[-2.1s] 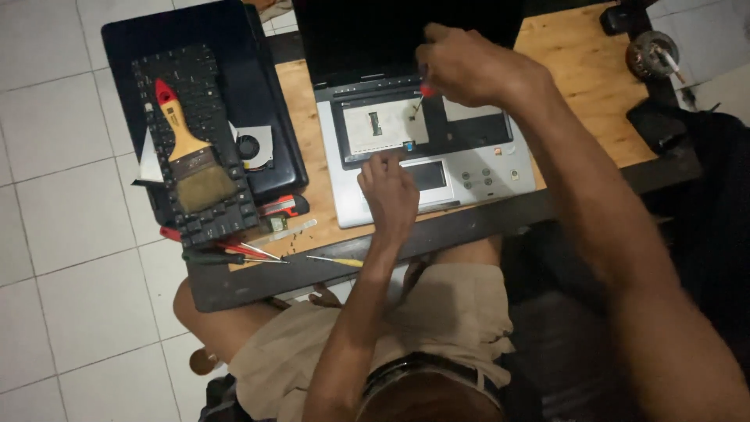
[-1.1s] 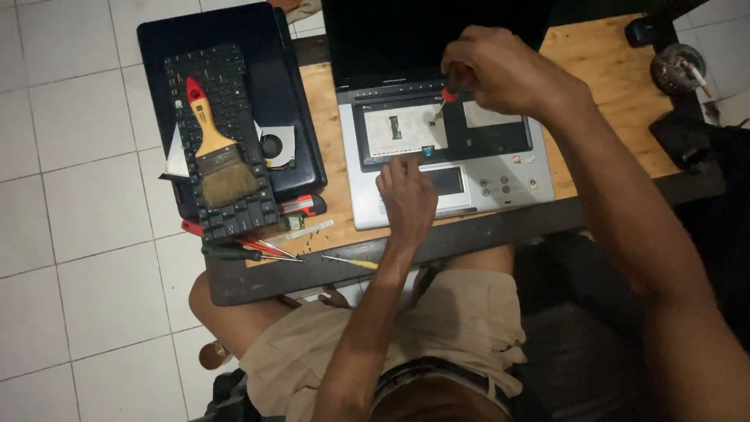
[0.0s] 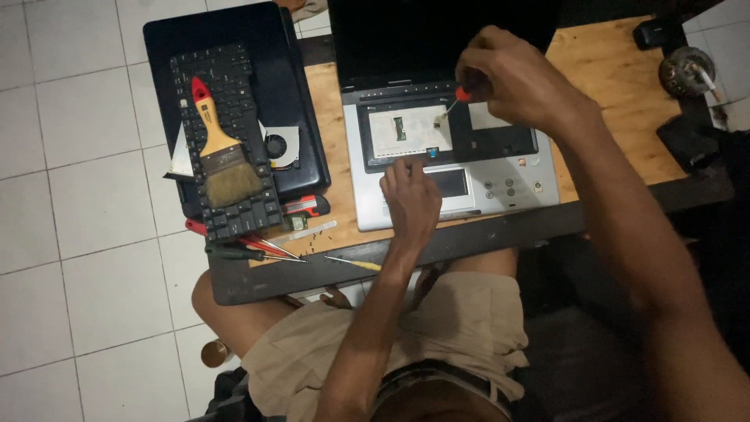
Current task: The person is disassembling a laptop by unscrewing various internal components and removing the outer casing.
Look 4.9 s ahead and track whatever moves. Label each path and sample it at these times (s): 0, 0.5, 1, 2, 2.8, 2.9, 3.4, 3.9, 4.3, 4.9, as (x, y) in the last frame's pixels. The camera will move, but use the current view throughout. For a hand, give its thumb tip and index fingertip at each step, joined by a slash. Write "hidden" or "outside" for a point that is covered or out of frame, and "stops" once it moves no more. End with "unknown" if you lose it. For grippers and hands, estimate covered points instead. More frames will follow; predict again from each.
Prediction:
orange and black screwdriver: (462, 94) (463, 97) (462, 90) (482, 131) (497, 123) (498, 119) (490, 113) (471, 102) (460, 95) (463, 97)
left hand: (421, 176)/(423, 166) (420, 176)/(423, 164) (420, 176)/(423, 164) (420, 178)/(425, 171) (423, 174)/(423, 157) (434, 170)/(422, 141) stops
right hand: (492, 97)/(463, 79) (496, 98)/(464, 76) (469, 96)/(467, 66) (503, 125)/(504, 132) (520, 118)/(520, 112) (520, 115)/(525, 103) (510, 106)/(516, 97) (459, 108)/(470, 85) (485, 93)/(460, 78) (481, 91)/(468, 80)

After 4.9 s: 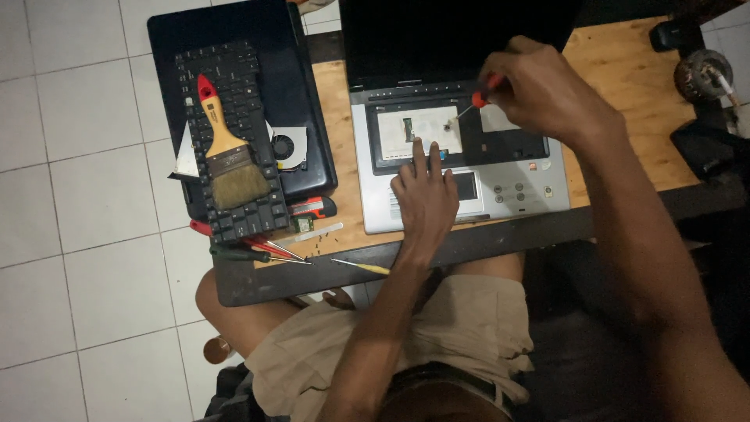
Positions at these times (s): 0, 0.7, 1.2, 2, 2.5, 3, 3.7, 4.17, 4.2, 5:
orange and black screwdriver: (478, 100) (483, 103) (486, 99) (502, 102) (514, 139) (499, 130) (458, 140) (434, 147) (434, 149) (461, 132)
left hand: (450, 172)/(434, 143) (452, 173)/(434, 143) (451, 173)/(433, 143) (444, 171)/(431, 145) (430, 172)/(435, 169) (452, 179)/(444, 183) (459, 186)/(455, 183) (459, 190)/(454, 186) (459, 191)/(453, 187) (455, 184)/(455, 177)
right hand: (497, 94)/(484, 83) (495, 105)/(488, 81) (502, 97)/(498, 75) (518, 100)/(519, 85) (531, 133)/(534, 119) (516, 123)/(533, 115) (463, 129)/(479, 116) (441, 145)/(443, 131) (440, 142)/(444, 128) (476, 132)/(475, 117)

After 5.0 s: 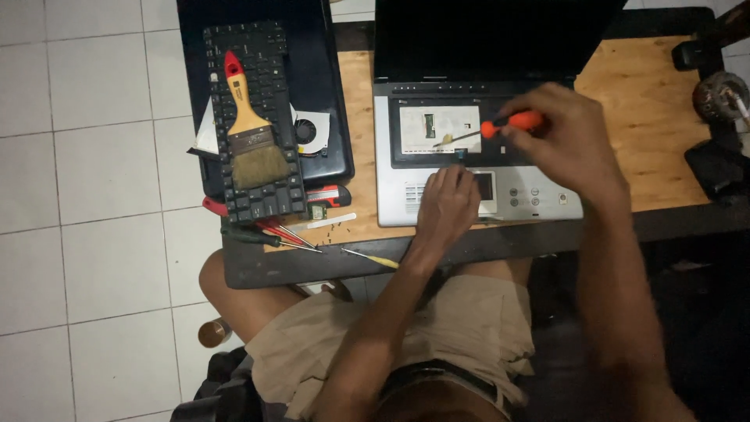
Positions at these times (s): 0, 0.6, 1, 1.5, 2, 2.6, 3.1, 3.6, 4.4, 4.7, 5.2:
orange and black screwdriver: (489, 129) (523, 157) (511, 157) (510, 149) (522, 145) (475, 95) (487, 94) (513, 162) (486, 190) (505, 176) (442, 183)
left hand: (473, 183)/(473, 176) (437, 167)/(446, 173) (448, 166)/(450, 168) (428, 171)/(431, 160) (429, 172)/(435, 161) (446, 179)/(455, 172) (436, 166)/(437, 156) (438, 162)/(441, 169) (433, 166)/(440, 173) (465, 171)/(465, 180) (448, 165)/(452, 186)
right hand: (504, 131)/(504, 115) (548, 156)/(547, 146) (533, 159)/(533, 142) (535, 144)/(536, 148) (551, 141)/(548, 146) (492, 90)/(500, 82) (510, 88)/(517, 80) (536, 153)/(545, 147) (515, 188)/(514, 199) (503, 196)/(517, 191) (452, 214)/(456, 197)

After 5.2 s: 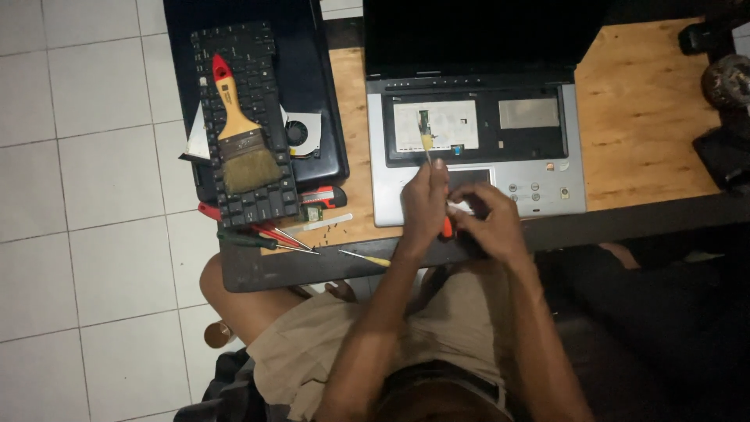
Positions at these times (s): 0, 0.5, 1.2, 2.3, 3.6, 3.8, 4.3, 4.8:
orange and black screwdriver: (437, 182) (396, 200) (385, 181) (390, 11) (450, 217) (451, 215) (437, 206) (372, 168)
black and silver ASUS laptop: (472, 123) (472, 123) (472, 123) (480, 111) (478, 146) (476, 146) (463, 150) (464, 144)
left hand: (442, 164)/(447, 185) (406, 195)/(414, 208) (387, 200)/(385, 187) outside (439, 227)/(451, 212) (441, 225)/(449, 211) (449, 217)/(441, 215) (382, 173)/(365, 164)
right hand: (449, 213)/(452, 196) (457, 187)/(458, 189) (455, 185)/(457, 186) (432, 189)/(437, 178) (584, 193)/(601, 178) (573, 163)/(598, 152) (557, 172)/(579, 159) (564, 161)/(574, 163)

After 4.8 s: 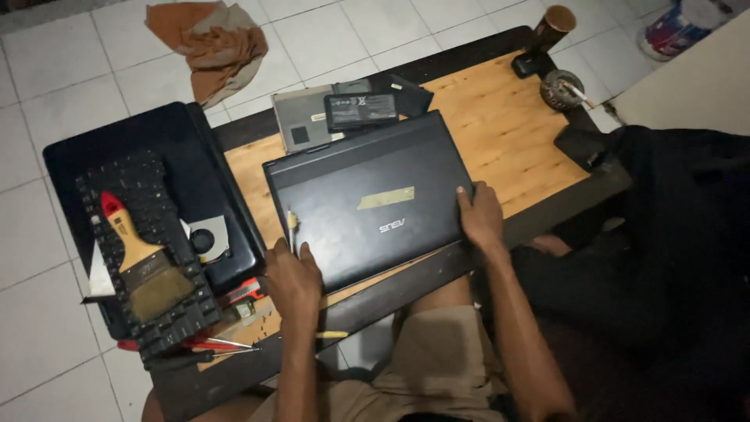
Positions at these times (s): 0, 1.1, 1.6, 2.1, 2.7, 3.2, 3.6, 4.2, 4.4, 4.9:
black and silver ASUS laptop: (370, 199) (388, 218) stops
black laptop battery: (361, 110) (353, 112) (341, 112) (126, 161) (127, 179) (139, 155) (180, 139) (160, 153) stops
left hand: (303, 248)/(286, 244) (315, 250)/(295, 253) (315, 248)/(295, 248) (306, 261)/(298, 253) (312, 269)/(292, 254) (309, 252)/(289, 250) stops
right hand: (461, 188)/(471, 186) (369, 121)/(351, 89) (367, 136)/(346, 90) (146, 191)/(168, 161) (122, 192)/(158, 171) (160, 176)/(174, 168) (188, 161)/(207, 130) (259, 124)/(262, 101) (392, 97)/(388, 76) (411, 72)/(412, 76)

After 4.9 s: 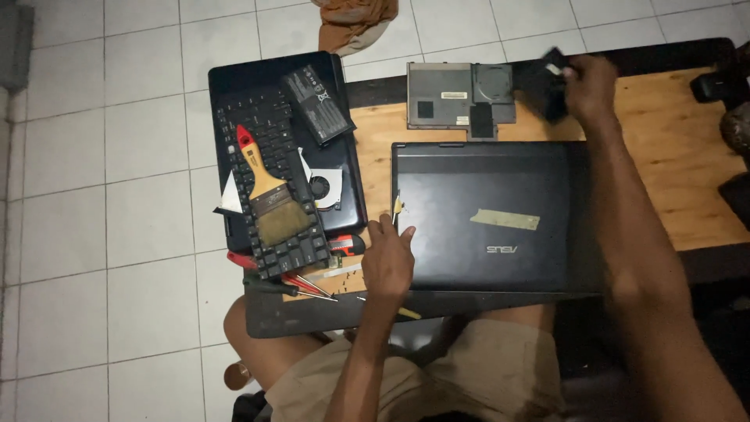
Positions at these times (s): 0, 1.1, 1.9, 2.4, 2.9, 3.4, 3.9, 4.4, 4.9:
orange and black screwdriver: (395, 220) (397, 221) (393, 224) (393, 220) (394, 222) (396, 228) (391, 220) (396, 231) (390, 202)
black and silver ASUS laptop: (498, 217) (498, 217) (498, 217) (498, 217) (498, 217) (498, 217) (496, 219) (505, 227) (550, 177)
small black cover panel: (544, 86) (464, 79) (296, 108) (283, 108) stops
large gray cover panel: (461, 96) (455, 103) (281, 128) (269, 127) stops
left hand: (410, 228)/(390, 221) (413, 228)/(391, 218) (409, 231)/(391, 226) (411, 231)/(388, 225) (410, 230)/(389, 220) (409, 233)/(388, 228) (410, 225)/(383, 233) (424, 244)/(401, 252) (429, 219)/(405, 213)
right hand: (565, 68)/(564, 73) (460, 66)/(470, 74) (314, 90)/(309, 92) (302, 99)/(304, 77) (327, 88)/(321, 68) (605, 286)/(617, 288) (593, 240)/(603, 259) (612, 207)/(604, 231) (692, 170)/(670, 162)

